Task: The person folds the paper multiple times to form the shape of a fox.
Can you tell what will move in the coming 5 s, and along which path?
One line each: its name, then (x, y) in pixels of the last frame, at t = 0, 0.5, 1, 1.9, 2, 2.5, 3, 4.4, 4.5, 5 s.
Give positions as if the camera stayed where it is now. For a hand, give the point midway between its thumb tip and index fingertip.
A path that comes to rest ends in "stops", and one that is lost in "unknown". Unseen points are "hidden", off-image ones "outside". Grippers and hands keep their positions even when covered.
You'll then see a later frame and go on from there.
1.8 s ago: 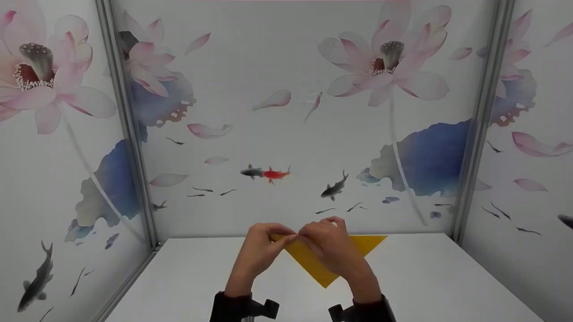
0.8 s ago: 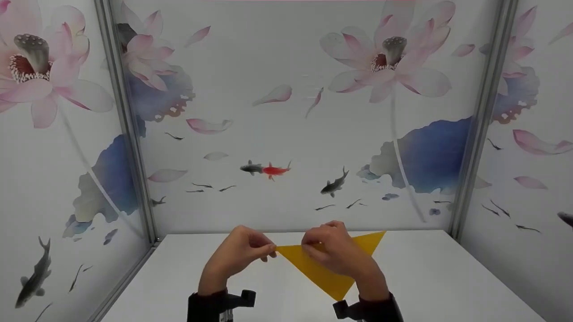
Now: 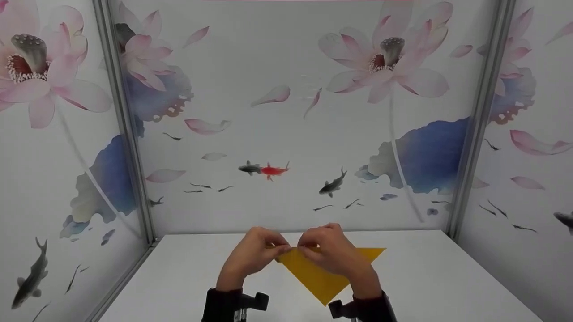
yellow origami paper: (322, 272) (304, 261) (301, 260) (310, 258) (310, 258) (310, 279) (309, 303) stops
left hand: (296, 249) (275, 245) (271, 242) (262, 244) (261, 243) (266, 258) (268, 288) (290, 292) (294, 294) (299, 307)
right hand: (303, 250) (331, 246) (354, 243) (363, 242) (365, 241) (363, 263) (358, 292) (355, 289) stops

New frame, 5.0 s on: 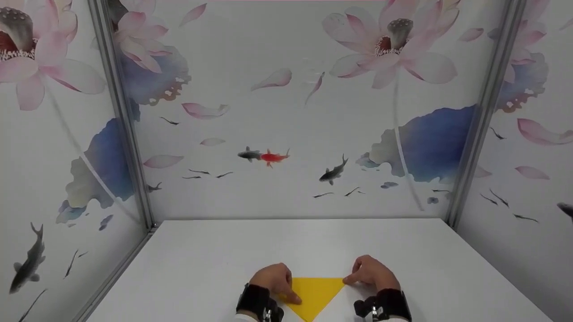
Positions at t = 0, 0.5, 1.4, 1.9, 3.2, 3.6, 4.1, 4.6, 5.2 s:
right hand: (353, 276) (326, 283) (309, 313) (310, 310) (319, 296) (315, 306) (315, 300) (317, 289) (327, 289)

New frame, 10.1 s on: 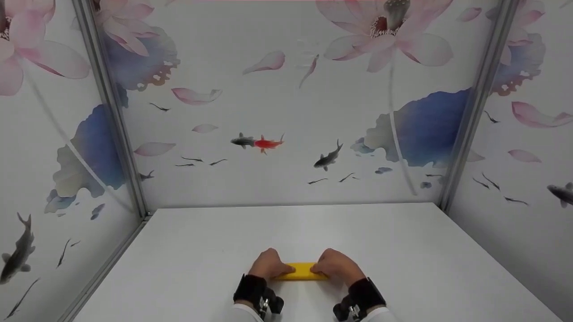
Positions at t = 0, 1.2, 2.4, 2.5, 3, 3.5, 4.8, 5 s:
left hand: (291, 267) (298, 268) (303, 273) (303, 272) (304, 273) (303, 273) (305, 276) (305, 277)

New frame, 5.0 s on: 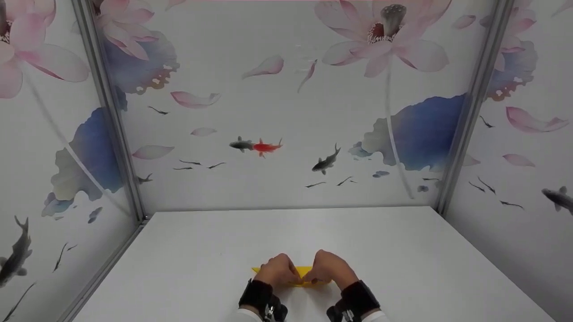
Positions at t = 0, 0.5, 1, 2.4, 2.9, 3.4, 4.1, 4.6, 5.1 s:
left hand: (303, 281) (302, 279) (302, 279) (304, 280) (302, 279) (302, 281) (287, 282) (278, 281) (300, 278)

